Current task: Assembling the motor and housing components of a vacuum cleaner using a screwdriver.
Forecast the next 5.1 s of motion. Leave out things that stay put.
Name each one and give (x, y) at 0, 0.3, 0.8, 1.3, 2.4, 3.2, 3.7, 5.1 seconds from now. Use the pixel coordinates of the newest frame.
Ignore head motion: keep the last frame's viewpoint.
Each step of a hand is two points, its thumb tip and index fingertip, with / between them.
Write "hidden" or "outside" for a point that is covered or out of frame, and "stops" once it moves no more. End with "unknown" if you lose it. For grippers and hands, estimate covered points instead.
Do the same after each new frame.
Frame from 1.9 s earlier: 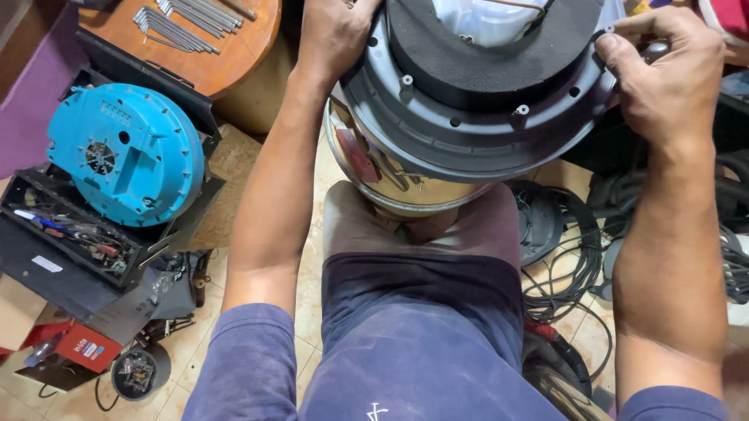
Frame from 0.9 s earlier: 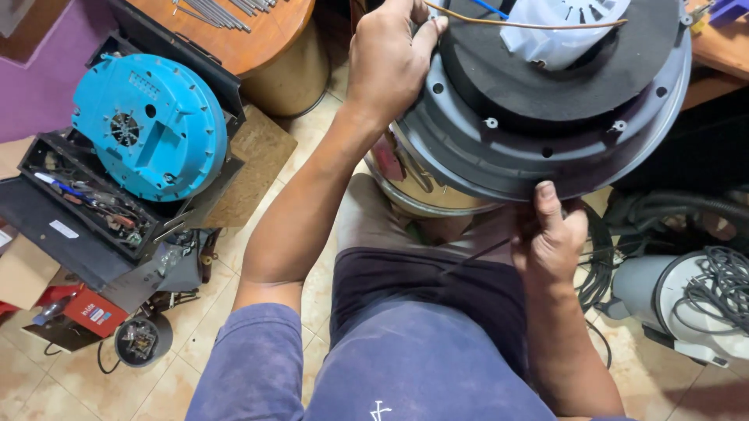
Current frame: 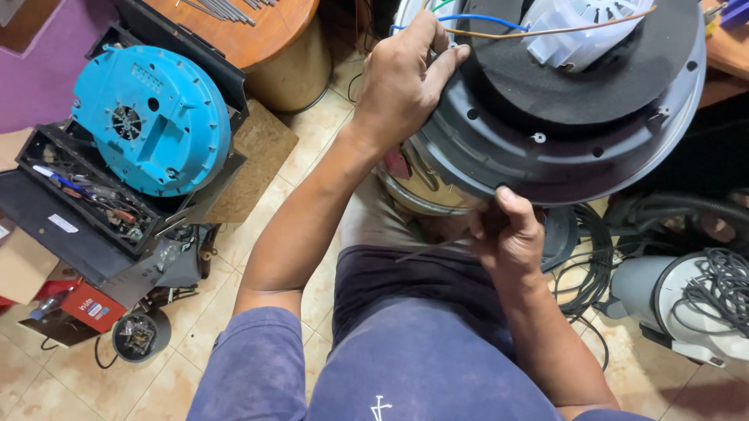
long screwdriver with dark handle: (462, 239) (483, 247) (578, 255) (581, 168) (564, 169) (569, 174) (568, 174) (575, 168)
left hand: (463, 50)/(437, 51) (436, 78)/(430, 79) (446, 158)/(430, 139) (434, 159)/(431, 137) (433, 147)/(441, 144) (435, 153)/(439, 146) (436, 154)/(437, 152) (441, 152)/(445, 140)
right hand: (505, 194)/(494, 177) (530, 198)/(513, 184) (534, 241)/(534, 234) (533, 158)/(564, 130) (513, 167)/(556, 136) (518, 168)/(561, 139) (517, 168)/(560, 144) (520, 163)/(565, 138)

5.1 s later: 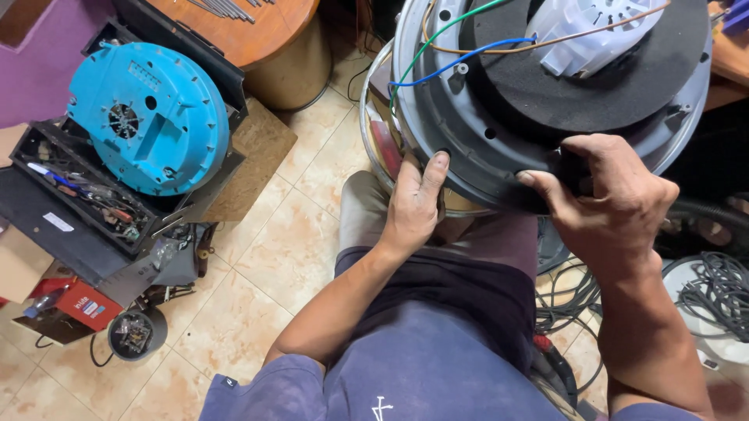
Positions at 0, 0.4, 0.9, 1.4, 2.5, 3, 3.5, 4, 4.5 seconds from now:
long screwdriver with dark handle: (578, 178) (577, 174) (564, 182) (573, 185) (585, 180) (557, 187) (638, 189) outside (738, 27)
left hand: (442, 159)/(445, 146) (440, 159)/(442, 153) (439, 161)/(442, 166) (440, 158)/(445, 162) (442, 172)/(440, 177) (440, 163)/(444, 167) (431, 155)/(432, 161) (423, 80)/(408, 59) (451, 22)/(414, 22)
right hand: (522, 171)/(568, 147) (523, 166)/(570, 144) (507, 173)/(552, 151) (519, 174)/(566, 150) (527, 168)/(572, 150) (509, 168)/(552, 150) (581, 176)/(615, 149) (705, 42)/(701, 38) (682, 17)/(688, 39)

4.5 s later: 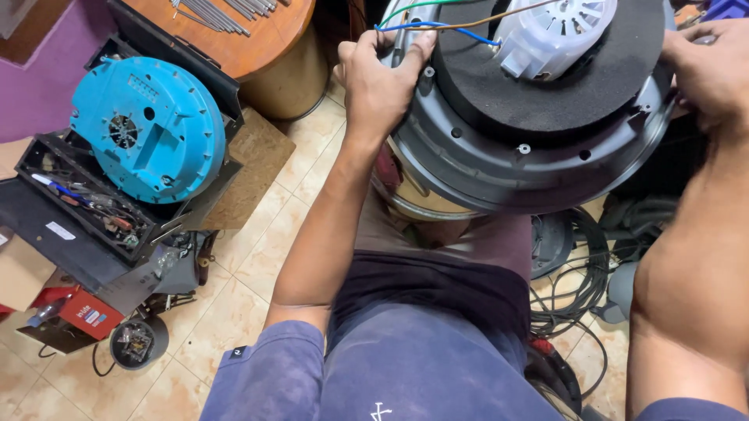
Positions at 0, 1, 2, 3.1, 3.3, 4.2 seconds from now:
round grey vacuum motor housing with foam ring and wires: (529, 72) (524, 64) (524, 68) (522, 84) (524, 93) (515, 103)
long screwdriver with dark handle: (702, 42) (701, 31) (689, 42) outside outside hidden
left hand: (428, 38)/(395, 37) (430, 24)/(399, 19) (397, 52)/(392, 42) (382, 32)/(376, 43) (384, 33)/(388, 57) (385, 67)/(392, 77)
right hand: (650, 33)/(658, 53) (653, 29)/(662, 56) (654, 30)/(663, 48) outside (446, 3)/outside (432, 18)/(435, 11)

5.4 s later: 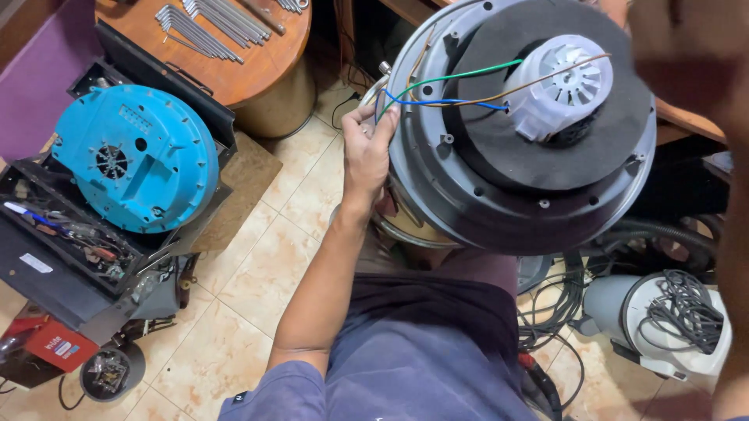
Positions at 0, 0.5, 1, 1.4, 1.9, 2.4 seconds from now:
round grey vacuum motor housing with foam ring and wires: (523, 123) (532, 139) (539, 137) (559, 139) stops
long screwdriver with dark handle: hidden (706, 121) (694, 163) outside outside outside
left hand: (387, 113)/(377, 107) (462, 198)/(430, 173) (444, 156)/(424, 147) (436, 125)/(427, 114) outside (579, 6)/outside

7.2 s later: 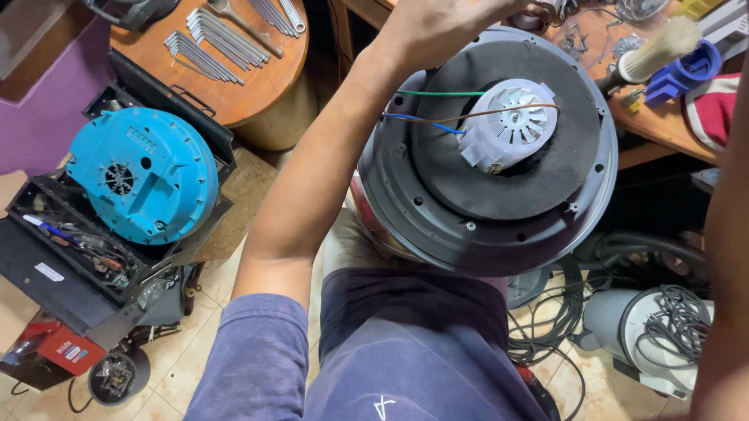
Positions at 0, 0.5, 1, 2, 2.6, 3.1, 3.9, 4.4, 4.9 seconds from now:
round grey vacuum motor housing with foam ring and wires: (489, 150) (489, 150) (489, 150) (487, 156) (482, 157) (471, 143) stops
long screwdriver with dark handle: hidden hidden hidden (597, 234) (546, 286) (537, 257) (538, 215) (547, 202) (536, 206)
left hand: (508, 19)/(516, 2) (449, 2)/(447, 19) (388, 163)/(385, 157) (365, 174)/(359, 157) (363, 172)/(364, 155) (360, 171)/(353, 147) (361, 171)/(352, 150) (365, 172)/(357, 154) (367, 174)/(365, 163)

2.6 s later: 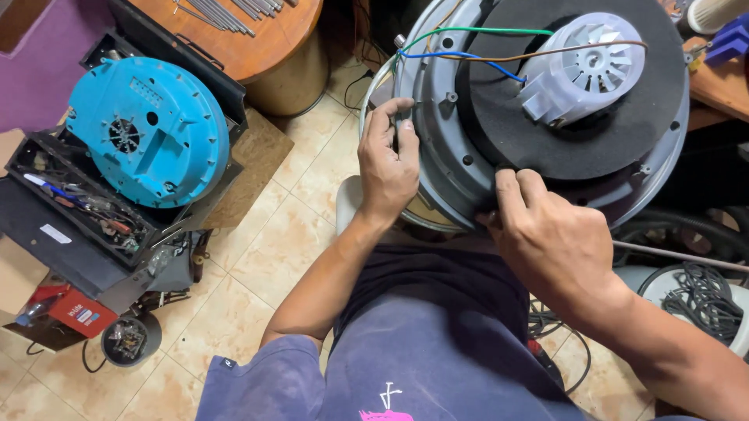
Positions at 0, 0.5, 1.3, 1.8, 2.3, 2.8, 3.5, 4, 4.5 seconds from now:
round grey vacuum motor housing with foam ring and wires: (545, 103) (533, 87) (539, 84) (536, 76) (535, 80) (534, 79) (533, 82) (532, 84) (536, 92)
long screwdriver with dark handle: (626, 246) (615, 214) (627, 164) (645, 147) (627, 154) (626, 158) (619, 159) (619, 159) (613, 173)
left hand: (406, 122)/(408, 102) (403, 120)/(395, 93) (403, 121)/(393, 96) (407, 122)/(400, 101) (409, 125)/(407, 112) (409, 123)/(408, 109) (408, 124)/(409, 110) (406, 127)/(406, 115) (405, 129)/(406, 119)
right hand: (486, 219)/(508, 187) (473, 203)/(503, 168) (475, 193)/(515, 170) (480, 185)/(518, 142) (474, 182)/(512, 160) (474, 182)/(511, 155) (475, 191)/(507, 163) (475, 199)/(509, 170) (472, 199)/(503, 174)

